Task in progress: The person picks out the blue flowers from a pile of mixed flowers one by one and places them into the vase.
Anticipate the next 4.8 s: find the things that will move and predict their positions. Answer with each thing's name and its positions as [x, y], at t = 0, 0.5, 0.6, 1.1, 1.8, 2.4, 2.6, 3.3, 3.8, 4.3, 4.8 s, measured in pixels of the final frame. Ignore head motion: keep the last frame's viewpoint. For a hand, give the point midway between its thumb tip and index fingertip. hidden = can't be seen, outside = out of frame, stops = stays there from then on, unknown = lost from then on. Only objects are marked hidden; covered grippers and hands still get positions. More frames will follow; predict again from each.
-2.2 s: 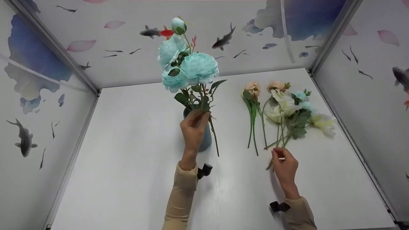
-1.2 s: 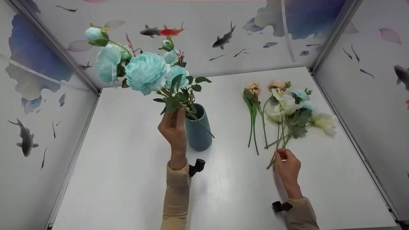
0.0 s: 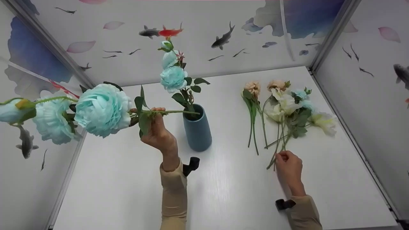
light blue peony stem: [105, 111] [121, 104] [125, 101] [141, 92] [151, 89] [159, 84] [165, 80] [172, 93] [175, 98] [176, 103] [176, 102]
light blue peony stem: [298, 118] [298, 118] [298, 118] [298, 118] [298, 118] [298, 118] [299, 117] [299, 117] [299, 117] [299, 116] [303, 108]
left hand: [158, 110] [169, 109] [170, 108] [177, 107] [181, 108] [185, 109] [188, 110] [197, 113] [196, 114] stops
right hand: [279, 155] [282, 154] [282, 154] [281, 155] [287, 156] [288, 154] [287, 154] [286, 154] [285, 154] [287, 153] [290, 149]

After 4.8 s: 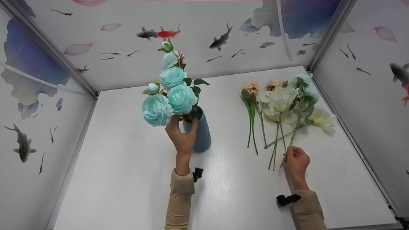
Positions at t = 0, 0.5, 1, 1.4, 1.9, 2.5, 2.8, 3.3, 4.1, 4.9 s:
light blue peony stem: [302, 107] [305, 99] [306, 94] [307, 91] [301, 88] [292, 87] [285, 87] [273, 89] [264, 88] [253, 89]
left hand: [193, 115] [195, 121] [203, 124] [211, 126] [215, 127] [218, 127] [221, 128] [222, 128] [225, 128] [226, 129]
right hand: [290, 148] [290, 145] [291, 144] [291, 143] [286, 143] [280, 145] [276, 146] [267, 149] [261, 149] [255, 152]

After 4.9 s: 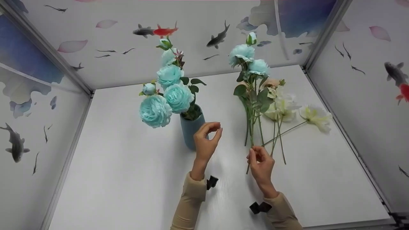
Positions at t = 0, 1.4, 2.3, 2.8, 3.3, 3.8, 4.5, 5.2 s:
light blue peony stem: [251, 88] [233, 93] [227, 95] [228, 96] [223, 96] [217, 92] [197, 74] [164, 79]
left hand: [224, 127] [230, 126] [234, 127] [235, 128] [232, 129] [227, 128] [214, 115] [195, 109]
right hand: [252, 150] [241, 156] [236, 158] [235, 159] [232, 158] [230, 155] [225, 143] [217, 130]

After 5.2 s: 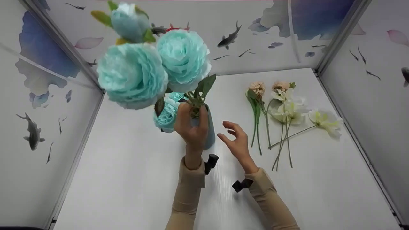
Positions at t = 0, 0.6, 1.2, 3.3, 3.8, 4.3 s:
light blue peony stem: [174, 75] [162, 89] [171, 87] [192, 114] [193, 113] [192, 117]
left hand: [202, 106] [196, 102] [199, 103] [200, 118] [185, 110] [195, 111]
right hand: [224, 129] [221, 123] [222, 123] [213, 117] stops

